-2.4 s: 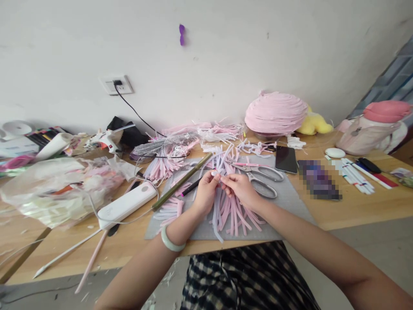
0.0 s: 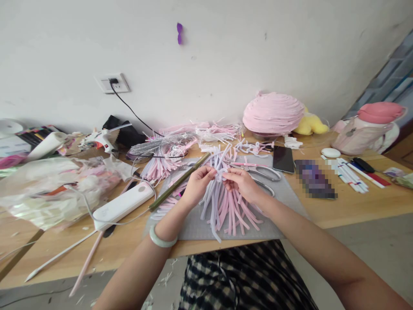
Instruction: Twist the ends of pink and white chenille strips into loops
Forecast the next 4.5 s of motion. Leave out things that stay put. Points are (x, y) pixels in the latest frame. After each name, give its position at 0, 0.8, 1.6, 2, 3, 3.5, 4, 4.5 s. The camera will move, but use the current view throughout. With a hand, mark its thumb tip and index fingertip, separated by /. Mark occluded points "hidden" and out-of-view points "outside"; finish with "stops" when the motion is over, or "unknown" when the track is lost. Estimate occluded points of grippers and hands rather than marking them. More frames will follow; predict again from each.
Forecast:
small white chenille bow: (219, 174) (222, 183) (220, 172) (220, 173) (219, 177) (219, 174) (221, 176) (220, 172)
left hand: (216, 170)/(215, 176) (220, 185)/(219, 188) (221, 173)/(219, 180) (224, 178)/(221, 182) (226, 180)/(220, 182) (222, 177)/(219, 179) (221, 175)/(217, 177) (216, 171)/(216, 173)
right hand: (221, 174)/(226, 181) (219, 187)/(226, 192) (223, 173)/(223, 173) (223, 178)/(224, 182) (220, 176)/(221, 175) (222, 174)/(221, 178) (224, 171)/(224, 175) (223, 172)/(225, 175)

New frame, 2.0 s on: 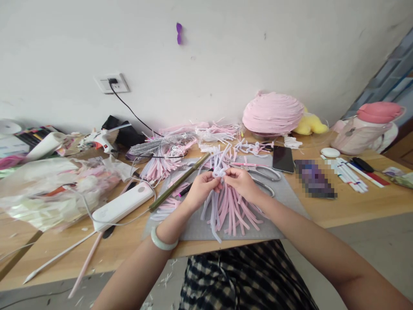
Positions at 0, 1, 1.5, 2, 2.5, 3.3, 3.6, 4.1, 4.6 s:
small white chenille bow: (219, 173) (219, 177) (218, 174) (221, 176) (220, 172) (220, 179) (220, 180) (219, 181) (217, 174)
left hand: (224, 178)/(221, 182) (226, 180)/(220, 182) (221, 177)/(219, 179) (221, 175)/(216, 177) (216, 172)/(215, 173) (222, 177)/(217, 179) (221, 177)/(219, 177) (220, 179)/(218, 182) (218, 169)/(215, 175)

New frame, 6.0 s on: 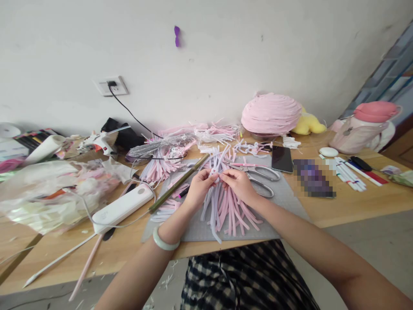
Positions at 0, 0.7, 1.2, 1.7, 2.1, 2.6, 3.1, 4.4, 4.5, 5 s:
left hand: (219, 174)/(217, 175) (218, 181)/(216, 183) (219, 177)/(214, 182) (217, 174)/(215, 177) (220, 179)/(219, 180) (218, 173)/(215, 176) (219, 175)/(218, 175) (217, 176)/(215, 181) (216, 174)/(214, 179) (218, 176)/(219, 172)
right hand: (219, 176)/(220, 180) (222, 181)/(218, 183) (219, 178)/(218, 176) (218, 175)/(218, 180) (223, 180)/(230, 186) (219, 175)/(220, 181) (220, 173)/(221, 177) (221, 177)/(216, 181) (219, 175)/(216, 177) (221, 176)/(219, 179)

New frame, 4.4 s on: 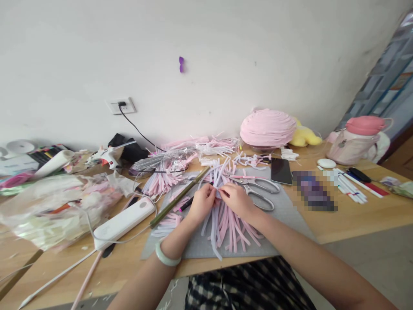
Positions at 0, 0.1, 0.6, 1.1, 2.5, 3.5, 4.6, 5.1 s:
left hand: (217, 189)/(216, 194) (216, 187)/(214, 192) (218, 189)/(219, 185) (217, 193)/(219, 192) (217, 191)/(219, 189) (222, 194)/(218, 189) (218, 188)/(212, 190) (219, 190)/(213, 192)
right hand: (221, 190)/(217, 194) (220, 188)/(216, 190) (221, 189)/(220, 192) (223, 190)/(218, 193) (225, 186)/(221, 189) (221, 189)/(224, 192) (220, 185)/(221, 185) (222, 188)/(221, 187)

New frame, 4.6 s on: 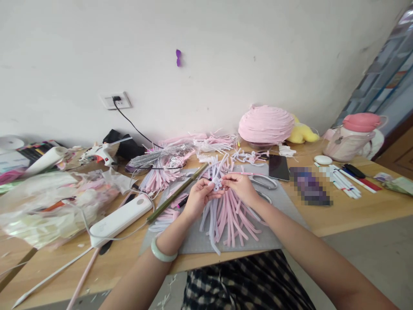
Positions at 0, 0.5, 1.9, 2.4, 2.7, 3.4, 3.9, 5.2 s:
small white chenille bow: (217, 183) (218, 185) (218, 186) (217, 184) (217, 186) (217, 181) (269, 126) (242, 156)
left hand: (217, 183)/(210, 186) (218, 185)/(211, 188) (220, 187)/(219, 190) (219, 186)/(217, 181) (218, 184)/(213, 184) (215, 180)/(211, 180) (211, 180)/(208, 180) (211, 192)/(211, 196)
right hand: (219, 181)/(219, 181) (220, 184)/(219, 183) (219, 185)/(217, 186) (219, 185)/(218, 187) (218, 184)/(219, 186) (221, 179)/(220, 179) (271, 126)/(270, 125) (218, 194)/(216, 189)

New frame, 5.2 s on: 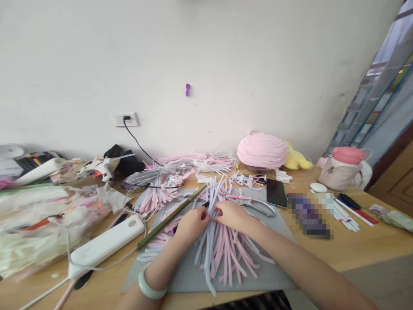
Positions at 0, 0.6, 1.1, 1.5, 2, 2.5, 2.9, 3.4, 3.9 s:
small white chenille bow: (240, 179) (240, 179) (240, 179) (240, 179) (238, 176) (236, 172) (233, 162) stops
olive green rod: (172, 215) (172, 215) (174, 213) (186, 198) (186, 207) (201, 212) stops
long bluish-white chenille strip: (211, 215) (212, 209) (245, 201) (248, 219) (242, 219) stops
left hand: (208, 216)/(207, 221) (212, 213)/(210, 216) (176, 214)/(174, 213) (187, 193)/(190, 196) (183, 210)/(186, 211) (225, 181)/(224, 186) (234, 166)/(232, 167) (230, 165)/(229, 166) (230, 164)/(230, 165)
right hand: (215, 219)/(213, 214) (212, 207)/(211, 209) (224, 196)/(221, 196) (214, 205)/(209, 202) (241, 177)/(243, 178) (242, 177)/(244, 180) (234, 167)/(235, 167) (233, 165)/(234, 169) (234, 166)/(233, 164)

